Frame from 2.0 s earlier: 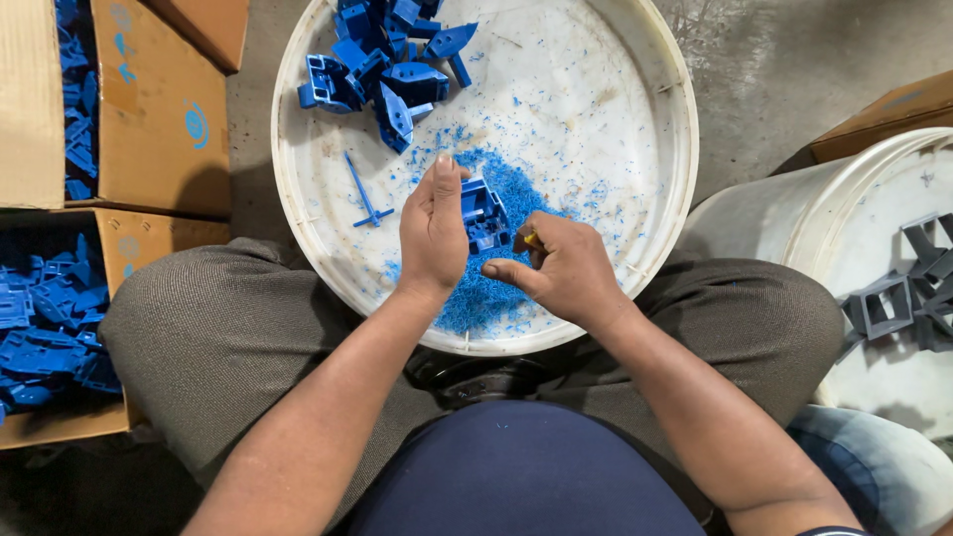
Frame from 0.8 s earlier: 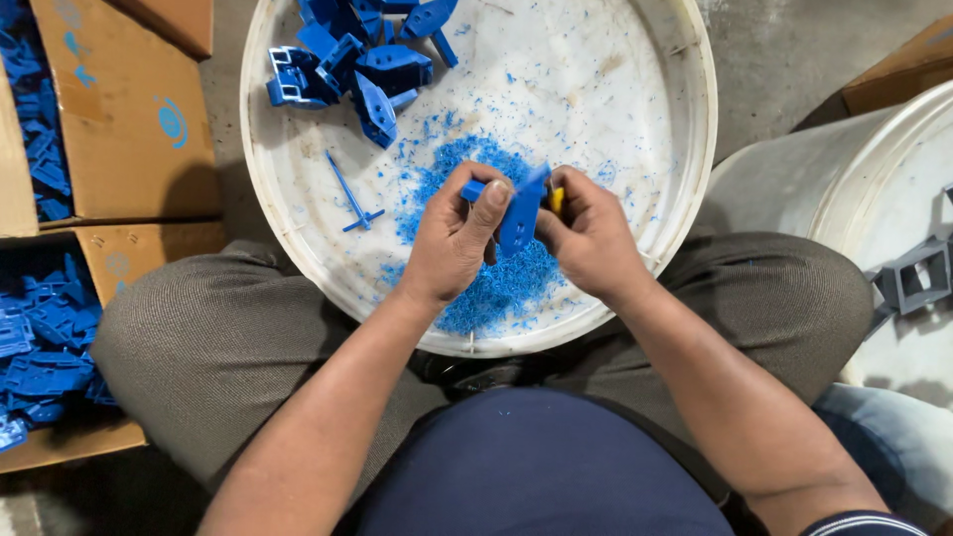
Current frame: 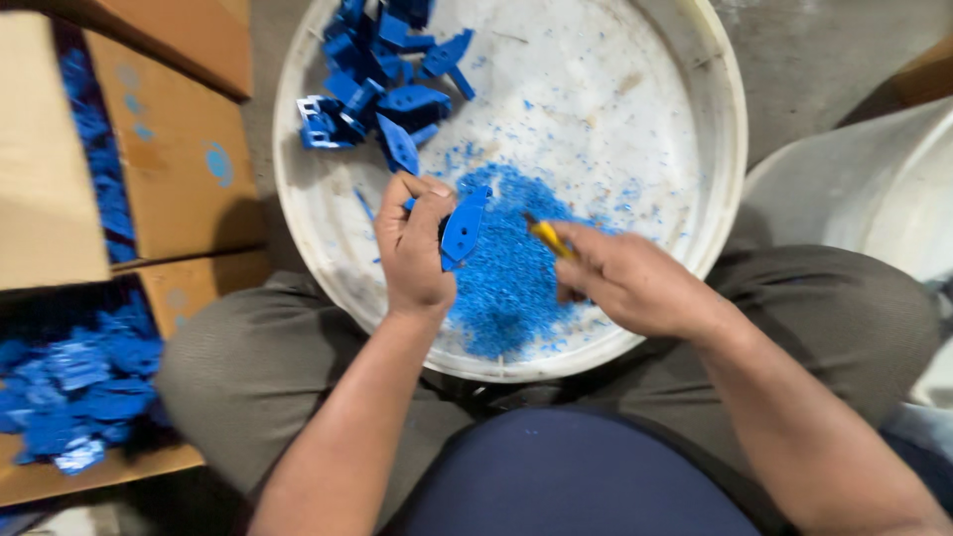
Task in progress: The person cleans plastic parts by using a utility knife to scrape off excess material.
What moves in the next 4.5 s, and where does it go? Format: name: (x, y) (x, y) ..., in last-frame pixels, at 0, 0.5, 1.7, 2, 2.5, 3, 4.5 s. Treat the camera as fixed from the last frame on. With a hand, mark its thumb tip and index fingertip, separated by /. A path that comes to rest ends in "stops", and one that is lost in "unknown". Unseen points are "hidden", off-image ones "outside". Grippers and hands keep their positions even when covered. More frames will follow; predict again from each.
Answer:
blue plastic part: (460, 228) (483, 234) (473, 234) (469, 236) (471, 239) (472, 236) (472, 225)
yellow utility knife: (554, 241) (510, 259) (508, 258) (516, 267) (505, 260) (492, 271) (505, 253)
left hand: (440, 192)/(439, 204) (466, 201)/(463, 215) (456, 197)/(456, 210) (453, 198)/(449, 214) (454, 200)/(450, 213) stops
right hand: (558, 266)/(541, 244) (523, 281)/(520, 259) (523, 278)/(525, 269) (528, 286)/(532, 281) (520, 281)/(520, 274) (508, 291)/(504, 273) (511, 271)/(524, 279)

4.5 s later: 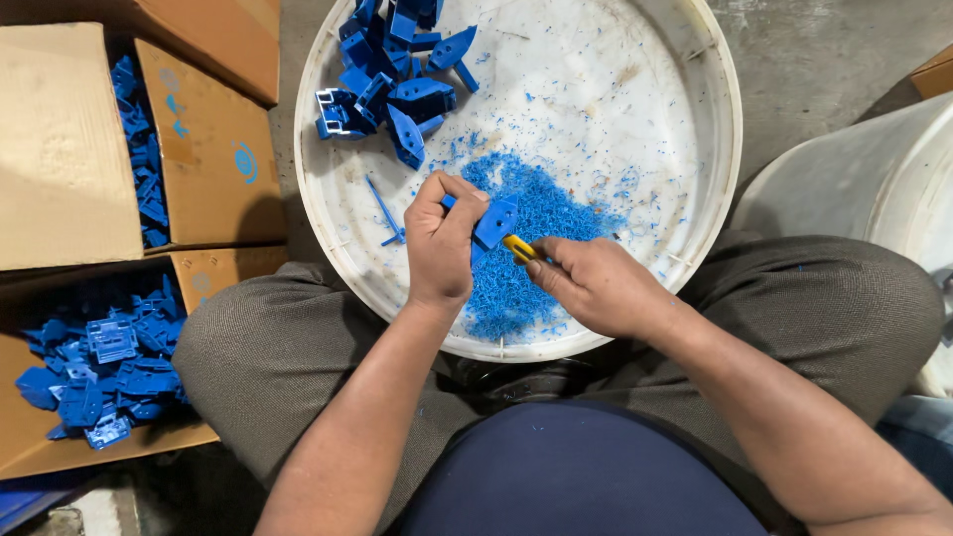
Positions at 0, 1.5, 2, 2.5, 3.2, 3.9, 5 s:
blue plastic part: (490, 222) (485, 212) (512, 229) (491, 234) (496, 251) (495, 248) (503, 237)
yellow utility knife: (523, 250) (560, 228) (555, 220) (552, 228) (528, 264) (521, 263) (531, 234)
left hand: (478, 194)/(473, 204) (466, 183)/(459, 210) (496, 203)/(517, 192) (531, 278)/(507, 216) (527, 300)/(520, 230) (533, 288)/(518, 235) (559, 250)/(513, 212)
right hand: (528, 268)/(541, 277) (559, 248)/(576, 245) (544, 229)/(546, 252) (561, 247)/(548, 218) (535, 280)/(535, 251) (534, 272)/(533, 249) (549, 250)/(546, 225)

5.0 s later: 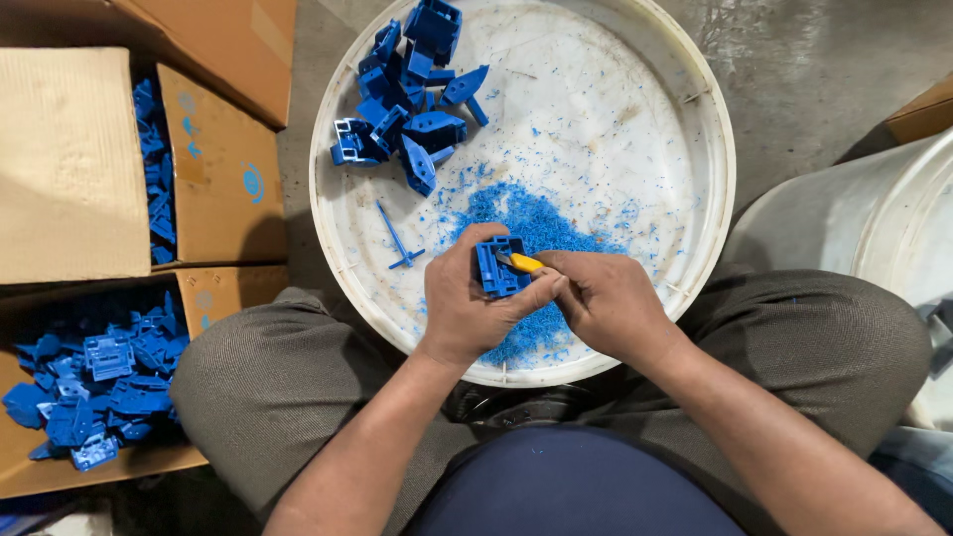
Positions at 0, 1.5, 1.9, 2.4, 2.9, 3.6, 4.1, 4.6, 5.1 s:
left hand: (556, 281)/(511, 242) (538, 300)/(515, 247) (536, 299)/(515, 251) (527, 281)/(505, 238) (523, 284)/(510, 239) (534, 290)/(515, 248) (555, 283)/(514, 243) stops
right hand: (544, 280)/(541, 256) (537, 282)/(548, 277) (540, 283)/(547, 276) (550, 260)/(553, 275) (542, 270)/(561, 282) (540, 280)/(538, 267) (545, 263)/(539, 258) (549, 261)/(560, 289) (553, 262)/(554, 275)

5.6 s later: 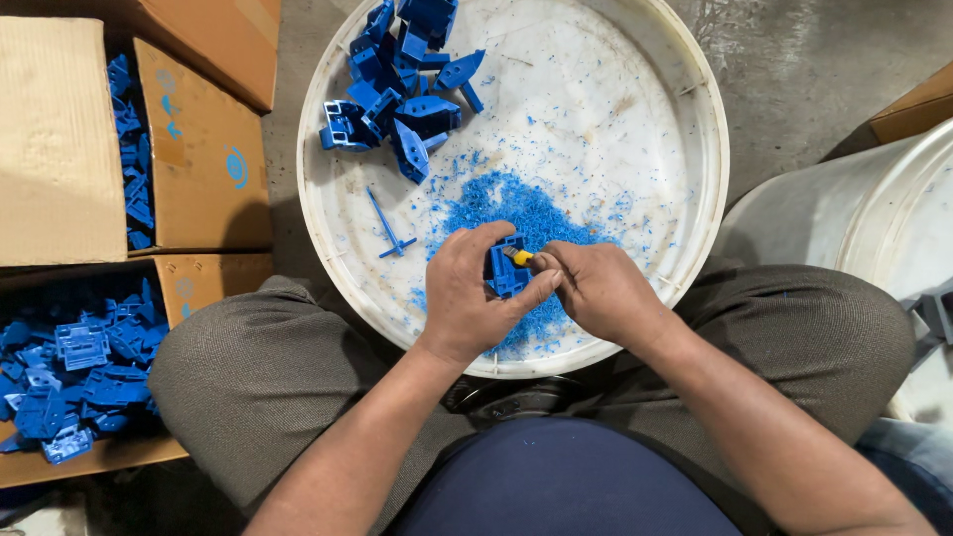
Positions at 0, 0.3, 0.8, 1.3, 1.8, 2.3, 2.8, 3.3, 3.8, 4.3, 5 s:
blue plastic part: (506, 268) (498, 251) (497, 254) (491, 256) (492, 255) (495, 262) (498, 265) (498, 264) (497, 266) (493, 262) (501, 270)
yellow utility knife: (523, 258) (520, 257) (532, 254) (532, 258) (529, 257) (528, 260) (525, 271) (527, 271) (522, 275) (533, 269) (532, 279)
left hand: (559, 281)/(511, 229) (547, 270)/(511, 235) (545, 272)/(506, 229) (539, 279)/(511, 234) (540, 278)/(511, 234) (540, 282)/(512, 236) (524, 299)/(518, 248) (521, 301)/(518, 245) (530, 302)/(520, 246) (530, 301)/(514, 240) (535, 311)/(522, 248)
right hand: (536, 267)/(550, 270) (534, 267)/(547, 273) (537, 266)/(539, 259) (539, 265)/(534, 246) (538, 267)/(531, 241) (534, 267)/(531, 251) (531, 277)/(533, 273) (532, 287)/(536, 259) (532, 286)/(532, 264) (541, 276)/(541, 264) (541, 286)/(549, 279)

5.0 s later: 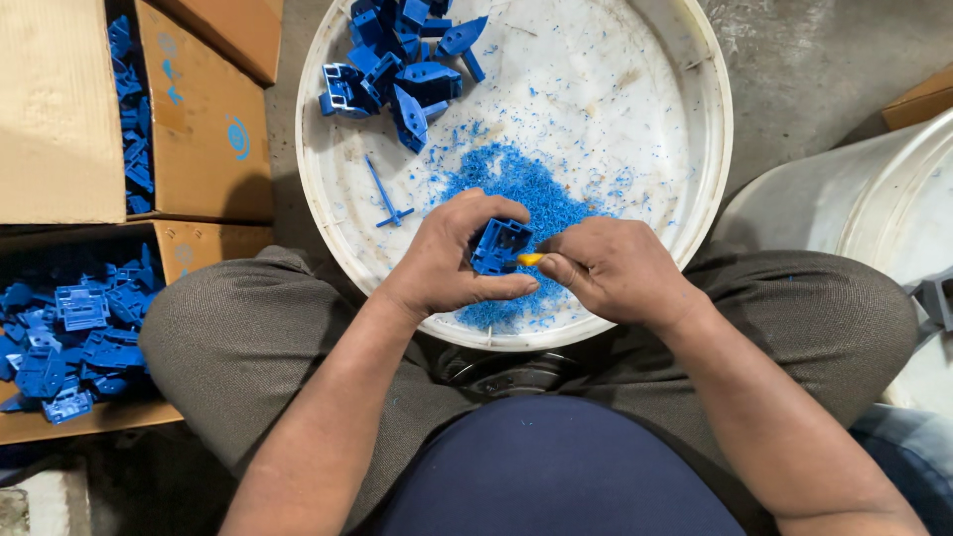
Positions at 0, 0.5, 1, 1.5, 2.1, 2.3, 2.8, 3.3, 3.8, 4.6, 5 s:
blue plastic part: (500, 247) (487, 242) (446, 277) (479, 331) (525, 314) (524, 309) (542, 290) (508, 287) (494, 286) (481, 283) (488, 280)
yellow utility knife: (532, 259) (535, 255) (591, 255) (586, 271) (598, 247) (612, 275) (606, 265) (559, 253) (544, 268) (553, 272) (550, 274)
left hand: (533, 290)/(523, 226) (527, 288)/(508, 215) (494, 297)/(452, 238) (531, 362)/(482, 290) (570, 338)/(518, 276) (565, 318)/(521, 261) (542, 321)/(525, 282) (532, 316)/(502, 254) (494, 299)/(479, 258) (487, 295)/(468, 255) (497, 296)/(475, 262)
right hand: (540, 265)/(549, 260) (535, 270)/(544, 245) (570, 271)/(588, 220) (580, 285)/(585, 265) (582, 261)/(574, 253) (584, 311)/(576, 280) (569, 279)/(561, 270) (552, 258)/(531, 255) (541, 274)/(536, 259) (551, 278)/(542, 259) (522, 297)/(531, 273)

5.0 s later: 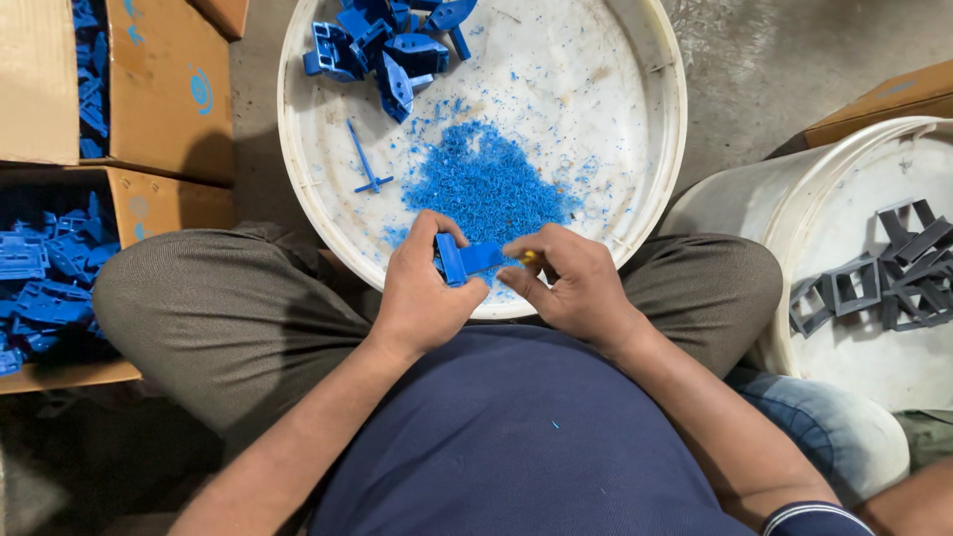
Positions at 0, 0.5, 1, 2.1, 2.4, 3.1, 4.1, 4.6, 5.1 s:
blue plastic part: (466, 259) (454, 256) (463, 261) (468, 262) (467, 260) (466, 282) stops
yellow utility knife: (529, 256) (539, 250) (523, 271) (529, 273) (527, 275) (529, 265) (525, 282) (532, 273) (525, 280)
left hand: (474, 276)/(455, 241) (480, 268)/(452, 229) (484, 265)/(463, 242) (487, 267)/(465, 245) (487, 266)/(468, 244) (466, 254)/(485, 242) (481, 267)/(492, 255) stops
right hand: (501, 277)/(510, 254) (516, 262)/(523, 231) (490, 289)/(526, 276) (493, 288)/(537, 280) (494, 288)/(534, 283) (491, 295)/(522, 271) (489, 298)/(530, 291) (491, 296)/(536, 283) (488, 298)/(527, 289)

